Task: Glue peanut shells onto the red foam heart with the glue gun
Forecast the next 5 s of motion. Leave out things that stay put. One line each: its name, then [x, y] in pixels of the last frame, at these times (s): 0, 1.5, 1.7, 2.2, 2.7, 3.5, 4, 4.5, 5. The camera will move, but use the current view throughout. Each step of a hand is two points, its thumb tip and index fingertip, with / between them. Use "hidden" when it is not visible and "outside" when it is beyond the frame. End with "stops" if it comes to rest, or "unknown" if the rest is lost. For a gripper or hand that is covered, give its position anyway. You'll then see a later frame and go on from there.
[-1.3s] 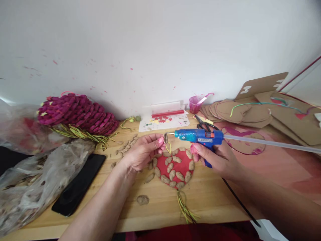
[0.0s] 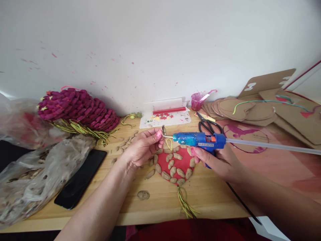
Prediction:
blue hot glue gun: [202, 141] [196, 134] [193, 134] [192, 136] [191, 136] [191, 136] stops
left hand: [164, 133]/[161, 137] [176, 156]/[179, 157] [177, 160]/[181, 160] [176, 164]/[182, 164] [176, 163]/[179, 163] [174, 160]/[178, 160] [178, 162]/[181, 161] [178, 160]/[178, 163] [176, 160]/[177, 164]
right hand: [194, 149]/[200, 158] [187, 139]/[191, 146] [185, 140]/[191, 148] [186, 142]/[191, 150] [186, 143]/[190, 150] [185, 143]/[190, 151] [185, 144]/[190, 151] [185, 146]/[193, 154] [183, 146]/[192, 154]

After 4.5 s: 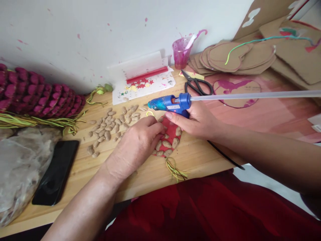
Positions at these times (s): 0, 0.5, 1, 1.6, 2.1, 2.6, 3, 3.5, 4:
blue hot glue gun: [172, 104] [172, 103] [172, 103] [174, 98] [172, 97] [177, 97] [176, 97] [186, 90] [196, 95]
left hand: [162, 133]/[164, 134] [161, 132]/[163, 136] [158, 132]/[160, 138] [159, 133]/[161, 138] [155, 126]/[157, 127] [149, 131]/[153, 129] [153, 130]/[155, 130] [153, 124]/[153, 124] [139, 108]/[139, 112]
right hand: [166, 114]/[178, 122] [165, 114]/[177, 122] [165, 114]/[177, 122] [165, 110]/[174, 117] [164, 108]/[170, 115] [170, 107]/[180, 115] [170, 108]/[182, 117] [174, 102]/[178, 111] [184, 108]/[187, 123]

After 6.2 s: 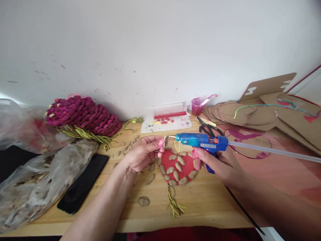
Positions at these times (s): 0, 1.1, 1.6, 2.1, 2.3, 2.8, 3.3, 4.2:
blue hot glue gun: [205, 142] [201, 150] [202, 148] [201, 149] [201, 149] [202, 149] [200, 146] [191, 142]
peanut shell: [166, 141] [163, 138] [162, 138] [163, 138] [163, 138] [162, 138] [163, 140] [172, 163]
left hand: [166, 142]/[164, 144] [164, 140]/[161, 143] [163, 140]/[161, 141] [163, 140]/[161, 142] [163, 140]/[161, 142] [162, 140]/[161, 141] [163, 141]/[162, 142] [168, 161]/[170, 162]
right hand: [195, 149]/[199, 161] [194, 157]/[198, 169] [194, 156]/[198, 167] [193, 157]/[197, 167] [193, 157]/[197, 169] [194, 158]/[199, 167] [192, 151]/[197, 163] [185, 149]/[193, 158]

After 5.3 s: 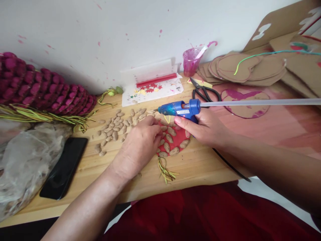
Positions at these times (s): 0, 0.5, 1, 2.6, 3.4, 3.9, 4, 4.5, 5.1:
blue hot glue gun: [182, 109] [182, 109] [182, 109] hidden [187, 101] stops
left hand: [160, 133]/[162, 137] [154, 130]/[160, 131] [157, 132]/[163, 133] [159, 130]/[164, 132] [167, 140]/[171, 140] [166, 139]/[174, 138] [163, 138]/[174, 137] [161, 134]/[163, 136] [173, 143]/[179, 143]

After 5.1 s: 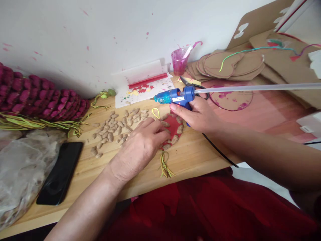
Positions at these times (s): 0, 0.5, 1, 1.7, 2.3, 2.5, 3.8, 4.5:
blue hot glue gun: [177, 97] [177, 97] [190, 85] [185, 101] [185, 101] [184, 100] [184, 100] [182, 103]
peanut shell: hidden hidden [147, 111] [142, 108] [143, 109] [142, 108] [142, 107] [136, 104]
left hand: [167, 139]/[172, 138] [167, 140]/[169, 141] [149, 113]/[147, 114] [141, 110]/[142, 114] [142, 110]/[143, 112] [142, 110]/[143, 112] [141, 110]/[142, 111] [135, 105]/[135, 109]
right hand: [170, 106]/[177, 113] [170, 106]/[177, 113] [179, 95]/[178, 108] [176, 111]/[182, 122] [176, 112]/[181, 122] [176, 112]/[180, 122] [175, 111]/[185, 122] [174, 113]/[184, 126]

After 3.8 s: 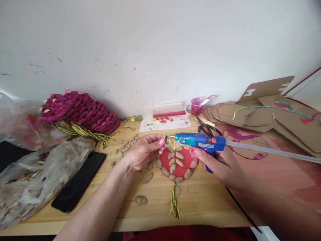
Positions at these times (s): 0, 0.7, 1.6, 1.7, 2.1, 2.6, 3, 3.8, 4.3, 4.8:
blue hot glue gun: [202, 142] [200, 144] [199, 145] [199, 145] [200, 145] [200, 145] [199, 143] [191, 140] stops
left hand: [166, 142]/[164, 142] [163, 138]/[160, 139] [163, 138]/[160, 139] [163, 138]/[160, 139] [163, 138]/[160, 139] [163, 139]/[160, 139] [164, 140]/[162, 140] [180, 170]/[187, 171] [181, 173]/[184, 174] [182, 172]/[188, 175]
right hand: [194, 149]/[201, 160] [193, 151]/[200, 164] [192, 152]/[198, 163] [192, 152]/[197, 163] [192, 153]/[197, 163] [193, 152]/[199, 162] [192, 148]/[199, 159] [185, 147]/[186, 152] [184, 147]/[186, 155] [184, 148]/[188, 155]

